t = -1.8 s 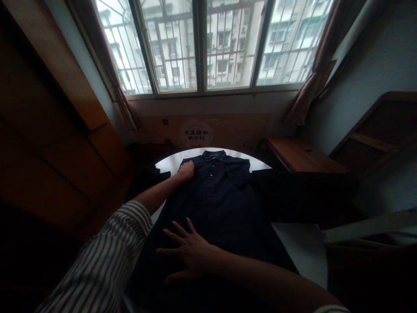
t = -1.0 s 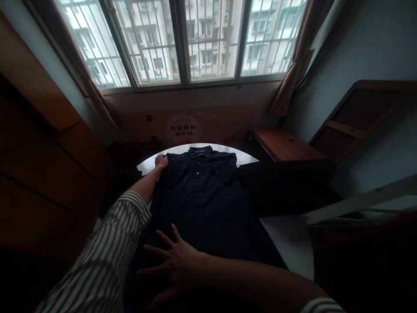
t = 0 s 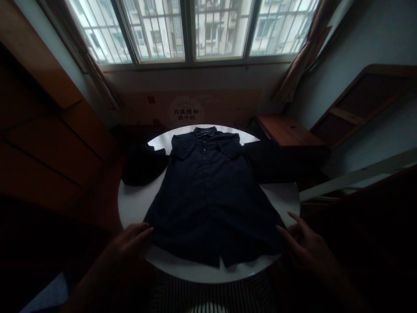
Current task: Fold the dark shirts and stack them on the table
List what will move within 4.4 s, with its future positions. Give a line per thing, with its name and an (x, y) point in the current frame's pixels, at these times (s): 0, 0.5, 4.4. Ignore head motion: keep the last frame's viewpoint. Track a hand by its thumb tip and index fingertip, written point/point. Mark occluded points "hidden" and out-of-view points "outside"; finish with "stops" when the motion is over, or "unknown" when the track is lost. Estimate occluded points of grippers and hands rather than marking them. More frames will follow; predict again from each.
navy button-up shirt: (210, 193) (210, 199) (239, 200)
left hand: (140, 245)/(153, 230) (138, 254)/(154, 249) (211, 139)/(207, 136)
right hand: (280, 226)/(282, 214) (281, 228)/(277, 220) (274, 232)/(273, 233)

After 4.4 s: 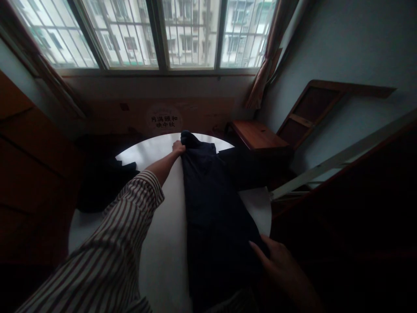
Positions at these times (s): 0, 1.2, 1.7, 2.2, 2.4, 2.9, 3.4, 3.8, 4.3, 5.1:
navy button-up shirt: (214, 213) (198, 212) (197, 198) (195, 191) (196, 185) (196, 185) (200, 195) (201, 201) (201, 204) (202, 199)
left hand: (187, 147)/(183, 144) (175, 284)/(179, 296) unknown
right hand: (250, 242)/(250, 242) (231, 211)/(242, 220) (201, 138)/(204, 140) (191, 147)/(192, 141) (178, 180)/(178, 170) (186, 230)/(180, 210) (208, 164)/(207, 162) (199, 172)/(200, 163) (231, 227)/(229, 208) (197, 234)/(187, 221)

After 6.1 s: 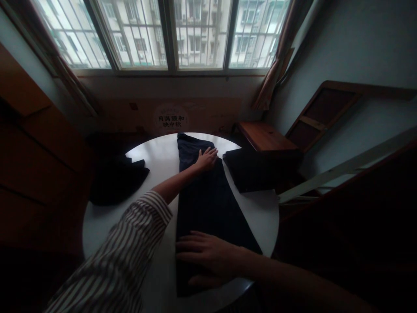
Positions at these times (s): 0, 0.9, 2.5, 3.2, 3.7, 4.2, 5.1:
navy button-up shirt: (208, 204) (207, 205) (201, 174) stops
left hand: (216, 159)/(220, 155) (187, 263)/(198, 262) (176, 147)/(175, 145) (181, 196)/(177, 187) (181, 185)/(176, 187) (181, 185)/(175, 181) (173, 197)/(186, 191)
right hand: (195, 281)/(179, 257) (253, 258)/(238, 233) (206, 149)/(209, 143) (213, 199)/(212, 181) (206, 202)/(204, 183) (207, 201)/(204, 183) (225, 193)/(214, 188)

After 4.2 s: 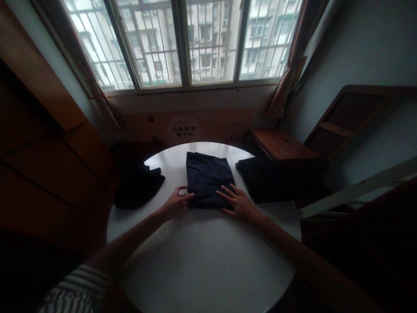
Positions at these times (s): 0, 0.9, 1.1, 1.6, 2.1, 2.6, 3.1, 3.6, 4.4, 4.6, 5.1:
navy button-up shirt: (210, 181) (211, 181) (209, 182) (210, 180) (223, 211) (208, 212) (208, 205) (206, 208) (207, 220) (207, 224) (210, 226)
left hand: (194, 193)/(188, 189) (187, 205)/(199, 199) (188, 211)/(199, 200) (194, 202)/(199, 198) unknown
right hand: (220, 211)/(217, 192) (239, 203)/(227, 197) (241, 204)/(227, 197) (241, 199)/(228, 197) (251, 152)/(253, 140) (202, 184)/(200, 175) (193, 263)/(181, 230) (215, 175)/(206, 165) (237, 206)/(224, 202) (246, 228)/(228, 226) (252, 232)/(233, 226)

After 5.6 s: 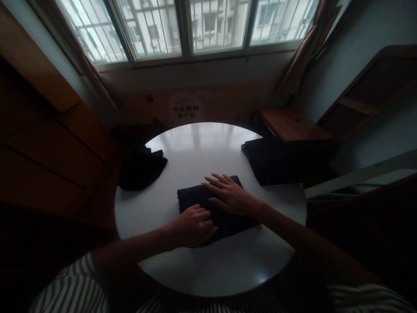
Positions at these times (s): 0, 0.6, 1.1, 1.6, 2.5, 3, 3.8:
navy button-up shirt: (220, 216) (216, 212) (202, 193) (201, 194) (209, 177) (273, 151) (270, 158)
left hand: (214, 233)/(204, 233) (192, 194)/(185, 188) (197, 166)/(197, 160) (196, 164)/(194, 161) (206, 149)/(199, 152) (266, 125)/(255, 132) (289, 168)/(286, 155)
right hand: (213, 202)/(204, 187) (220, 187)/(221, 181) (223, 193)/(225, 183) (217, 198)/(212, 184) (224, 195)/(220, 168) (293, 161)/(290, 149) (249, 148)/(247, 141)

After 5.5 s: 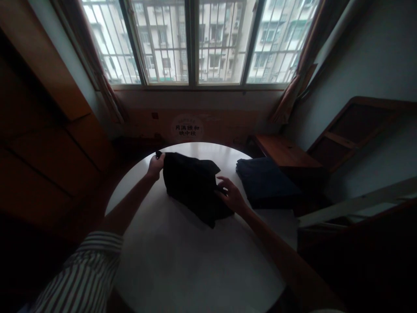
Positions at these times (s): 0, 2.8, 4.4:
black shirt with striped cuff: (194, 185) (178, 225) (183, 220)
left hand: (167, 151)/(169, 153) (173, 169)/(171, 163) unknown
right hand: (214, 192)/(215, 179) (201, 203)/(203, 199) (219, 188)/(215, 185)

